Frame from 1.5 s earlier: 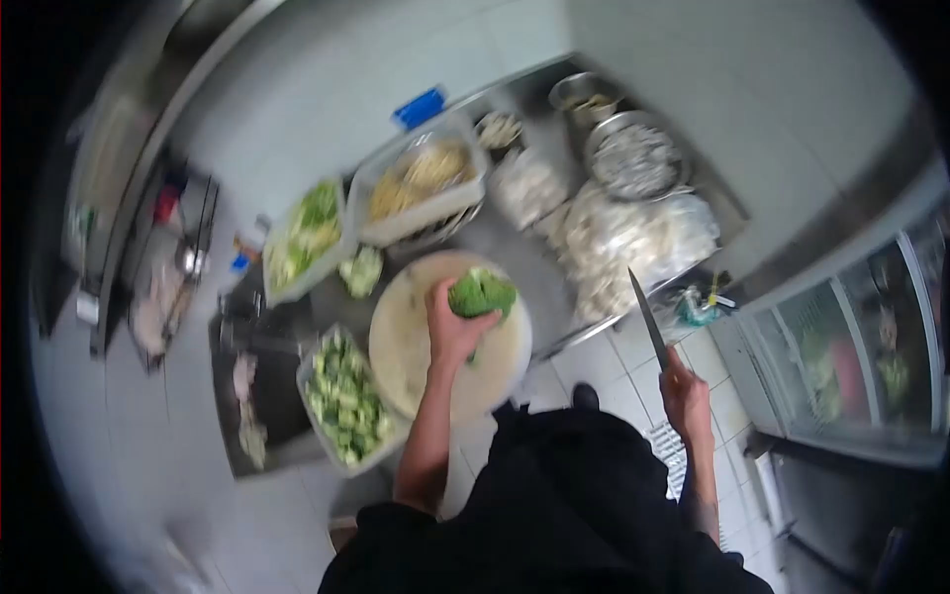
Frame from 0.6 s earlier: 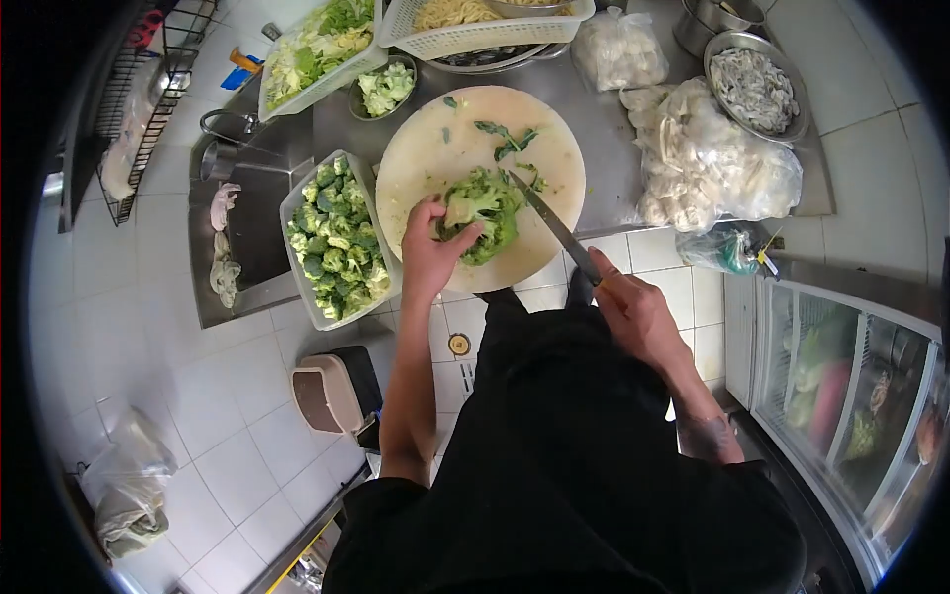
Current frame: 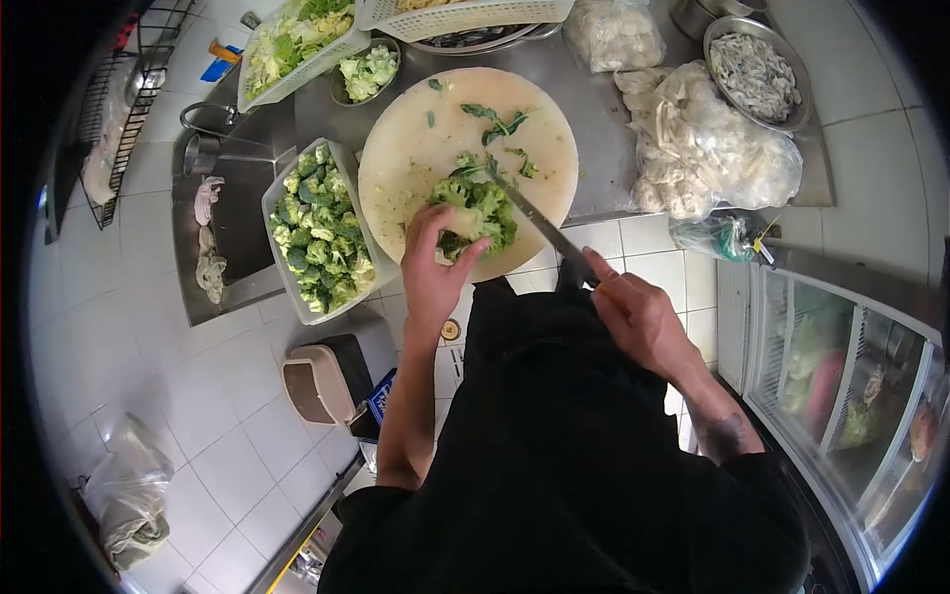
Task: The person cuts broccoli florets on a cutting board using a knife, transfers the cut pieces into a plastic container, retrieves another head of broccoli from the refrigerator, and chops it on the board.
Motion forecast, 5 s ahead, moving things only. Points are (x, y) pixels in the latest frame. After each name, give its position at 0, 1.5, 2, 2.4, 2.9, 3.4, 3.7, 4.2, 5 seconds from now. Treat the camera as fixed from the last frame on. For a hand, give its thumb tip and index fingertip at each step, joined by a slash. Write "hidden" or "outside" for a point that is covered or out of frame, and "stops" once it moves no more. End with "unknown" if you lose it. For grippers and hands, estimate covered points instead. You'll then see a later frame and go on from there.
orange-handled kitchen knife: (552, 233) (524, 241) (561, 210) (510, 257) (504, 252) (551, 211) (508, 246) (502, 272) (501, 261)
head of broccoli: (472, 214) (451, 225) (437, 222) (439, 221) (438, 221) (433, 226) (427, 223) stops
left hand: (479, 242)/(446, 210) (455, 248)/(437, 239) (433, 247)/(413, 231) (438, 252)/(418, 227) (431, 246)/(415, 228) (439, 246)/(415, 217) (426, 235)/(404, 226) (428, 232)/(405, 227) (421, 232)/(397, 233)
right hand: (598, 300)/(589, 250) (573, 311)/(558, 258) (606, 273)/(593, 226) (558, 304)/(535, 260) (552, 299)/(530, 251) (592, 263)/(577, 218) (552, 298)/(536, 249) (547, 311)/(526, 267) (550, 306)/(529, 261)

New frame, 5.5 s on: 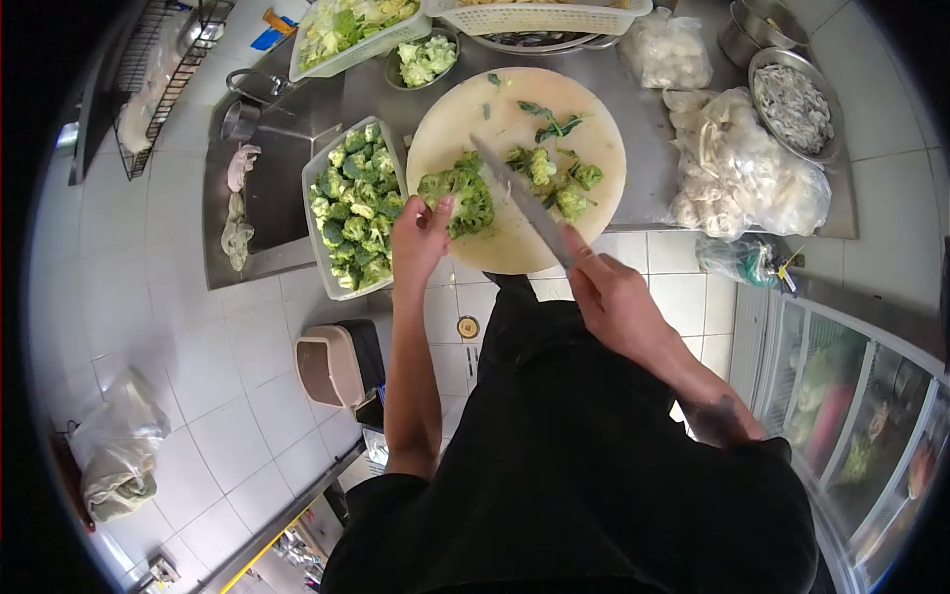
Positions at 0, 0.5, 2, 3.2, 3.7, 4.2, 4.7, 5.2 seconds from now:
orange-handled kitchen knife: (536, 215) (524, 237) (523, 236) (504, 233) (559, 202) (517, 247) (505, 239) (499, 232)
head of broccoli: (457, 198) (451, 202) (459, 208) (441, 208) (446, 217) (455, 232) (456, 243) (362, 159)
left hand: (450, 198)/(431, 226) (443, 207)/(425, 233) (455, 224)/(434, 200) (429, 218)/(420, 231) (435, 254)/(421, 249) (471, 263)/(447, 245) (474, 265)/(454, 247) (380, 174)/(360, 167)
right hand: (572, 281)/(563, 230) (568, 290)/(550, 245) (563, 292)/(552, 239) (541, 282)/(521, 235) (597, 261)/(585, 215) (582, 290)/(540, 254) (561, 271)/(517, 233) (547, 268)/(522, 233)

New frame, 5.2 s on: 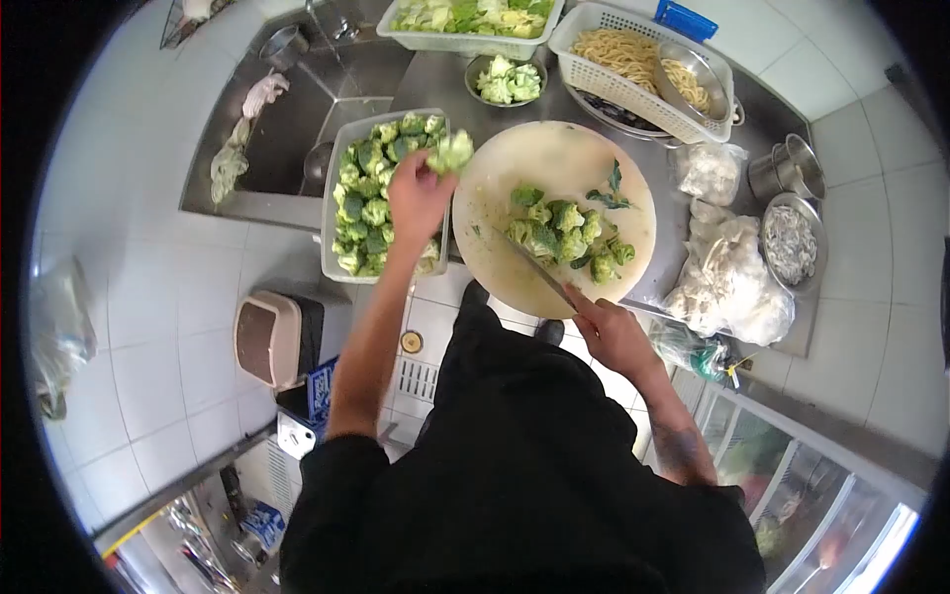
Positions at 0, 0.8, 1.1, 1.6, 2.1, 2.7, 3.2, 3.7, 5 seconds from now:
orange-handled kitchen knife: (546, 276) (542, 312) (613, 312) (587, 290) (561, 297) (528, 282) (516, 275) (519, 265) (586, 246)
head of broccoli: (450, 153) (475, 75) (474, 80) (474, 80) (474, 80) (474, 80) hidden hidden hidden
large broccoli chunk: (528, 236) (528, 236) (528, 236) (519, 196) (506, 220) (487, 247) (484, 251) (482, 240) (499, 234)
left hand: (452, 175)/(433, 157) (476, 97)/(473, 95) (520, 188)/(536, 150) (536, 215)/(509, 178) (505, 231)/(484, 209) (498, 267)/(470, 242) (496, 271)/(472, 245) (473, 259)/(470, 232) (501, 244)/(497, 221)
right hand: (579, 321)/(568, 284) (540, 382)/(557, 341) (593, 375)/(621, 341) (589, 351)/(607, 314) (574, 361)/(583, 322) (543, 345)/(549, 302) (534, 333)/(537, 291) (541, 328)/(542, 283) (594, 307)/(604, 268)

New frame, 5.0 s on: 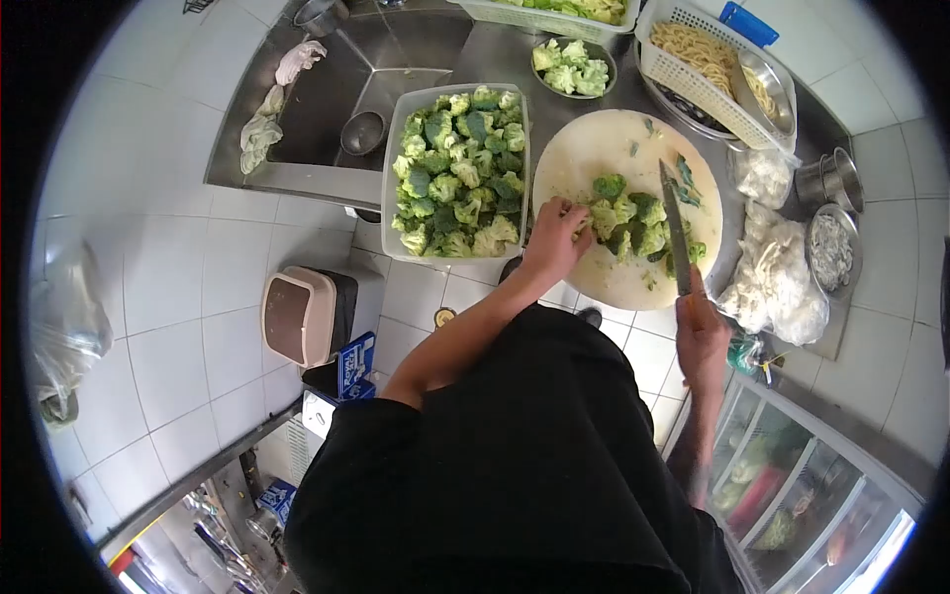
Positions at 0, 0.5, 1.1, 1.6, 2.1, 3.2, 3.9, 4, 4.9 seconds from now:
orange-handled kitchen knife: (678, 245) (686, 171) (679, 165) stops
large broccoli chunk: (582, 221) (460, 185) hidden hidden hidden hidden hidden hidden hidden
bunch of cut broccoli florets: (628, 223) (628, 223) (644, 215) (654, 202) (488, 221) hidden hidden hidden hidden
handful of broccoli florets: hidden hidden hidden (652, 239) (652, 239) (670, 247) (634, 218) (598, 198) hidden
left hand: (586, 233)/(584, 209) (469, 198)/(463, 180) (619, 226)/(632, 192) (609, 206)/(618, 169) (454, 250)/(463, 228) (646, 262)/(668, 227) (627, 244)/(631, 203) (590, 218)/(591, 178) (435, 100)/(442, 88)
right hand: (682, 305)/(694, 268) (698, 217)/(698, 194) (641, 244)/(650, 187) (657, 209)/(660, 186) (505, 213)/(505, 185) (690, 251)/(715, 240) (646, 183)/(652, 160) (652, 172)/(660, 152) (483, 165)/(507, 134)

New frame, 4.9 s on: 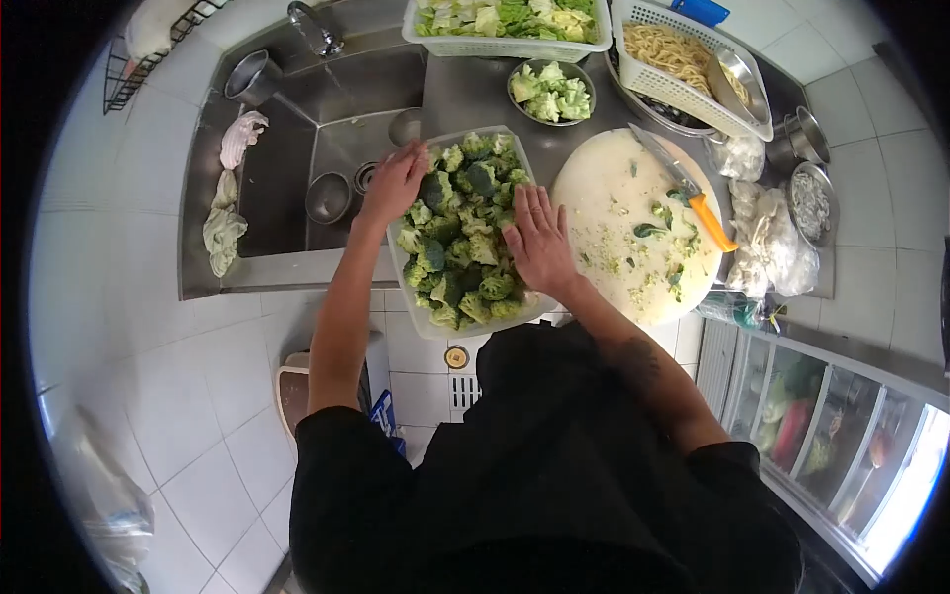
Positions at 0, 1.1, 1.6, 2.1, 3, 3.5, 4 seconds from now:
orange-handled kitchen knife: (687, 187) (742, 244) (698, 448) (593, 482) (615, 477) (671, 470) (683, 519)
glass refrigerator door: (824, 438) (824, 438) (824, 438) (857, 457) (861, 455) (840, 554) (858, 419)
left hand: (425, 159)/(425, 142) (459, 245)/(465, 226) (808, 418)/(813, 416) (898, 378)/(903, 349) (885, 403)/(883, 381) (790, 539)/(798, 545) (764, 475)/(775, 475)
right hand: (507, 228)/(521, 187) (725, 257)/(747, 232) (677, 451)/(679, 452) (588, 473)/(588, 471) (613, 469)/(614, 471) (683, 483)/(682, 493) (678, 517)/(677, 515)

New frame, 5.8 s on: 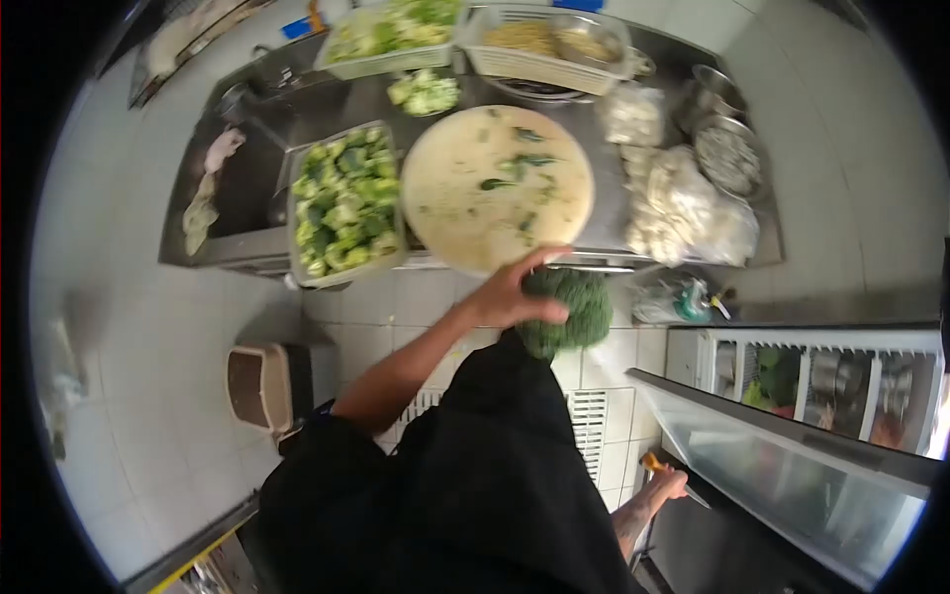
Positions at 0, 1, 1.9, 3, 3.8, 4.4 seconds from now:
orange-handled kitchen knife: (675, 481) (529, 228) (560, 228) (529, 202) (557, 207) (518, 205)
head of broccoli: (564, 309) (487, 172) (492, 170) (493, 156) stops
left hand: (566, 315)/(576, 259) (487, 183)/(474, 139) (490, 177)/(477, 134) (494, 157)/(481, 124) (490, 155)/(488, 111) (487, 159)/(488, 114)
right hand: (681, 484)/(680, 483) (538, 289)/(552, 248) (570, 282)/(575, 242) (540, 250)/(543, 209) (567, 262)/(574, 221) (530, 254)/(531, 213)

